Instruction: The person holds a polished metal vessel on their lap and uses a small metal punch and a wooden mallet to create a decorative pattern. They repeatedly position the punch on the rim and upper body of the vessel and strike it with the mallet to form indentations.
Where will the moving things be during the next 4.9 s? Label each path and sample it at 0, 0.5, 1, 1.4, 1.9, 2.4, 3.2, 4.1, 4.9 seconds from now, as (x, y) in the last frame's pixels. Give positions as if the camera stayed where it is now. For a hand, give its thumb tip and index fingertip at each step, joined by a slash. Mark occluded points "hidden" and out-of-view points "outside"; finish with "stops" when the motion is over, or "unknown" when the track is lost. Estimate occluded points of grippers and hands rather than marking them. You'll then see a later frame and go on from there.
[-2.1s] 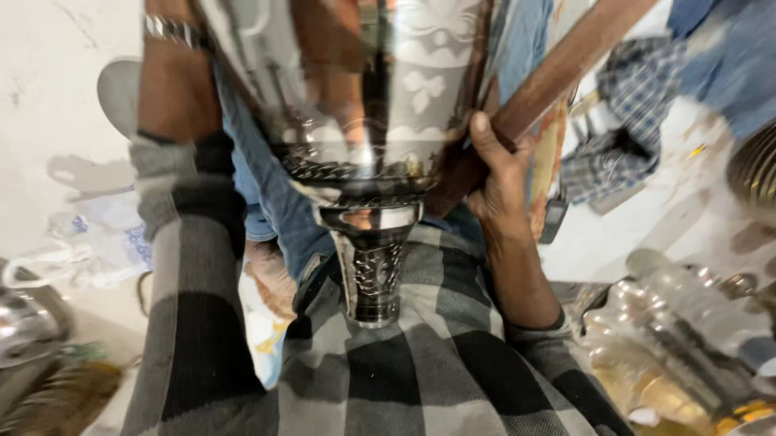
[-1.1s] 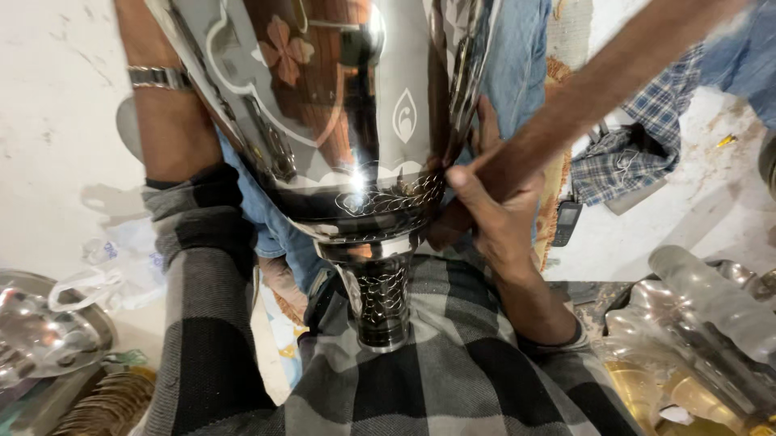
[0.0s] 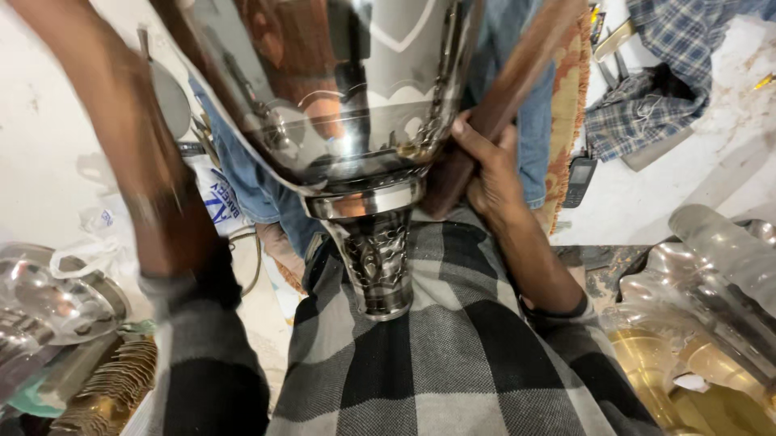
wooden mallet stick: (509, 97) (614, 101) (531, 158) (625, 209) (540, 183) (516, 171) (675, 131) (546, 133) (649, 173)
small metal punch: hidden (398, 166) (437, 178) (450, 181) (419, 175) (420, 173) (421, 170) (434, 164) (396, 158)
right hand: (460, 119)/(468, 98) (498, 180)/(506, 169) (509, 215)/(539, 169) (552, 258)/(585, 226) (583, 233)/(591, 212) (578, 226)/(589, 192) (613, 247)/(613, 201) (578, 212)/(601, 156) (625, 235)/(621, 188)

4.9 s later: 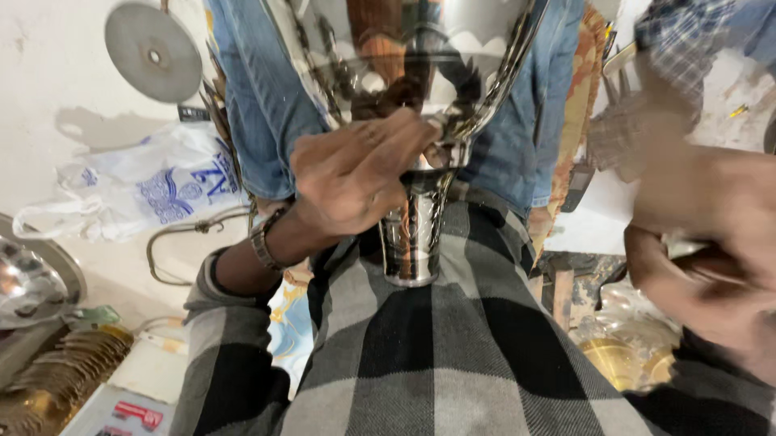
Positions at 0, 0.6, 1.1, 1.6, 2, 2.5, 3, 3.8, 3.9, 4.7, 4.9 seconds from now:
wooden mallet stick: (667, 163) (577, 128) (767, 143) (627, 185) (605, 115) (714, 144) (591, 124) outside (604, 131) (680, 70) (555, 114)
small metal punch: (430, 131) (470, 125) (483, 130) (457, 140) (480, 115) (478, 127) (478, 122) (479, 114) (475, 112) (442, 98) (446, 100)
left hand: (396, 149)/(421, 124) (432, 126)/(455, 109) (433, 119)/(470, 100) (441, 132)/(442, 113) (433, 114)/(471, 95) (438, 122)/(464, 100) (429, 133)/(438, 101) (420, 101)/(473, 88) (420, 105)/(465, 93) (400, 99)/(432, 80) (415, 122)/(428, 88)
right hand: (636, 225)/(644, 174) (592, 197)/(623, 127) (662, 205)/(676, 180) (683, 219)/(694, 160) (647, 202)/(665, 120) (671, 198)/(696, 160) (686, 198)/(701, 115) (694, 180)/(753, 129) (704, 178)/(749, 133) (711, 181)/outside (715, 182)/(693, 87)

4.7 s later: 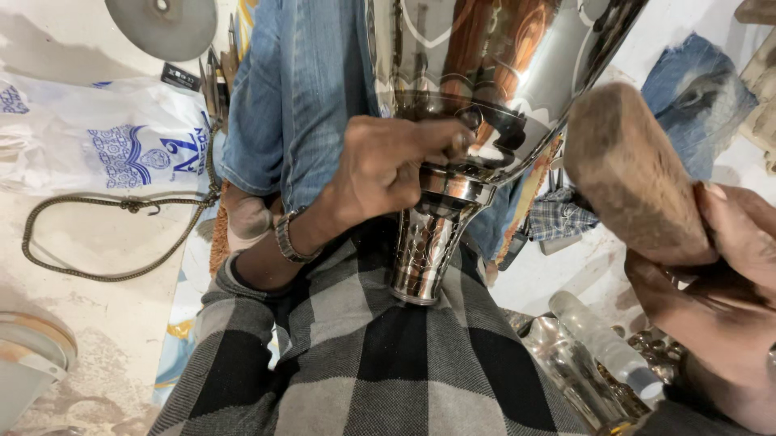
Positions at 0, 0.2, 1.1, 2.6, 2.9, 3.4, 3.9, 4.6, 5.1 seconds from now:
wooden mallet stick: (637, 179) (540, 186) (677, 196) (716, 167) (561, 157) (557, 165) (552, 161) (545, 145) (573, 154)
small metal punch: (458, 148) (462, 150) (480, 162) (464, 157) hidden hidden hidden hidden hidden
left hand: (418, 138)/(458, 131) (425, 160)/(457, 136) (428, 147)/(488, 135) (433, 158)/(468, 132) (411, 160)/(439, 119) (413, 140)/(449, 131) (423, 149)/(461, 127) (405, 152)/(434, 128) (422, 144)/(446, 120)
right hand: (639, 259)/(709, 191) (635, 262)/(647, 192) (627, 244)/(654, 205) (645, 235)/(650, 186) (671, 226)/(647, 148) (674, 227)/(633, 158) (676, 222)/(629, 155) (650, 204)/(617, 147) (684, 228)/(635, 138)

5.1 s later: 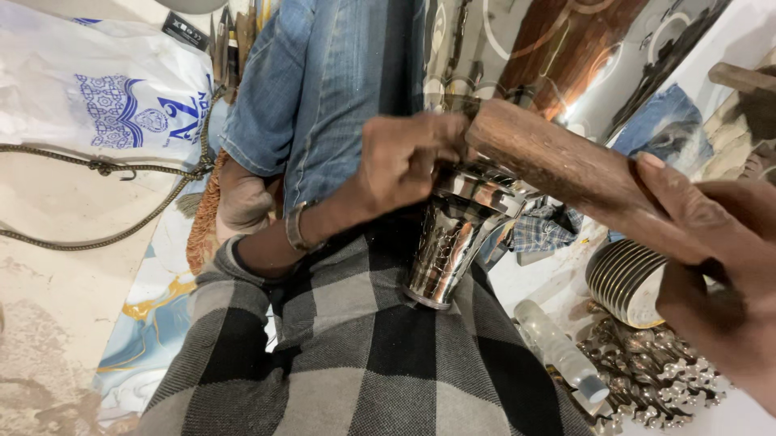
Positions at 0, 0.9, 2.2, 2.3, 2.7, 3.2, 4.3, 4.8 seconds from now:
polished engraved metal vessel: (540, 75) (540, 75) (540, 75) (540, 75) (540, 75) (540, 75) (525, 96) (525, 95)
wooden mallet stick: (582, 179) (630, 134) (590, 138) (616, 129) (550, 152) (516, 121) (622, 143) (546, 181)
small metal punch: hidden (463, 150) (466, 145) (470, 153) hidden hidden (395, 38) (437, 46)
left hand: (440, 148)/(469, 129) (433, 137)/(470, 130) (438, 135)/(476, 132) (436, 142)/(478, 137) (430, 134)/(462, 136) (432, 141)/(454, 148) (406, 73)/(407, 30) (448, 67)/(450, 30)
right hand: (668, 259)/(644, 174) (676, 238)/(663, 166) (678, 219)/(663, 131) (676, 218)/(670, 147) (684, 196)/(639, 122) (671, 186)/(608, 119) (539, 168)/(555, 156) (469, 201)/(490, 184)

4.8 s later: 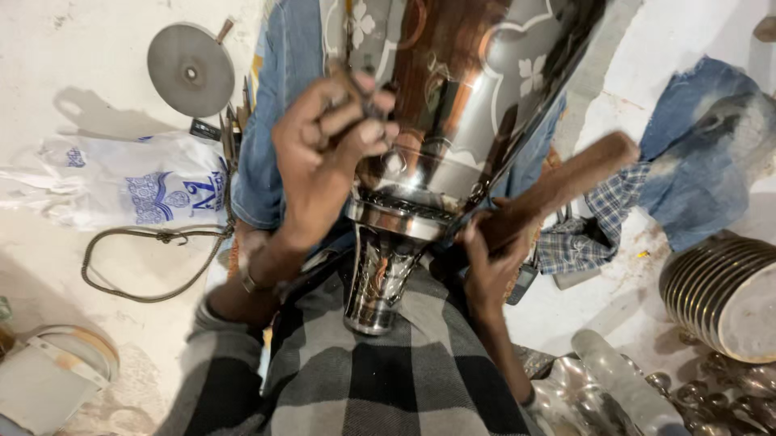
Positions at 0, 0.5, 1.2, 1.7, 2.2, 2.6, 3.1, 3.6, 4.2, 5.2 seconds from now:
polished engraved metal vessel: (443, 121) (421, 59) stops
wooden mallet stick: (552, 194) (499, 89) (396, 61) (400, 10) (444, 109) (511, 144) (705, 228) (550, 195) (558, 184) (613, 203)
small metal punch: (361, 97) (382, 133) (390, 138) (398, 139) (418, 157) (443, 162) (474, 169) (460, 174) (473, 143) (471, 163)
left hand: (376, 112)/(371, 81) (388, 145)/(380, 114) (395, 153)/(394, 123) (399, 158)/(401, 128) (407, 174)/(413, 124) (416, 159)/(458, 149) (418, 162)/(479, 155) (420, 166)/(470, 160) (423, 150)/(472, 127) (432, 169)/(471, 147)
right hand: (469, 225)/(493, 206) (540, 188)/(561, 108) (535, 96)/(452, 15) (545, 106)/(459, 10) (558, 134)/(497, 81) (567, 211)/(584, 146) (598, 277)/(604, 256) (569, 252)/(589, 202) (522, 256)/(560, 205) (581, 240)/(604, 193)

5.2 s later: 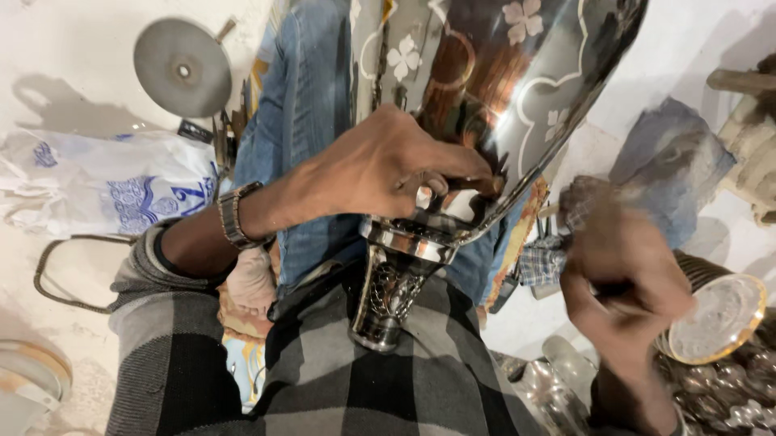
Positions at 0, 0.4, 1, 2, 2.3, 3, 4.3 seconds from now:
polished engraved metal vessel: (479, 109) (479, 109) (479, 109) (479, 109) (479, 109) (407, 129) (415, 147)
wooden mallet stick: (606, 230) (656, 184) (558, 70) (393, 51) (437, 142) (534, 237) (552, 246)
small metal punch: (478, 185) (473, 174) (428, 163) (423, 176) (414, 187) (519, 192) (497, 212)
left hand: (438, 188)/(479, 171) (422, 186)/(466, 167) (411, 181)/(425, 161) (406, 172)/(424, 161) (396, 183)/(402, 165) (484, 187)/(534, 179) (467, 185)/(516, 202)
right hand: (574, 261)/(600, 222) (586, 243)/(593, 190) (614, 173)/(597, 78) (548, 146)/(452, 81) (563, 169)/(480, 120) (462, 273)/(481, 254) (466, 274)/(483, 272)

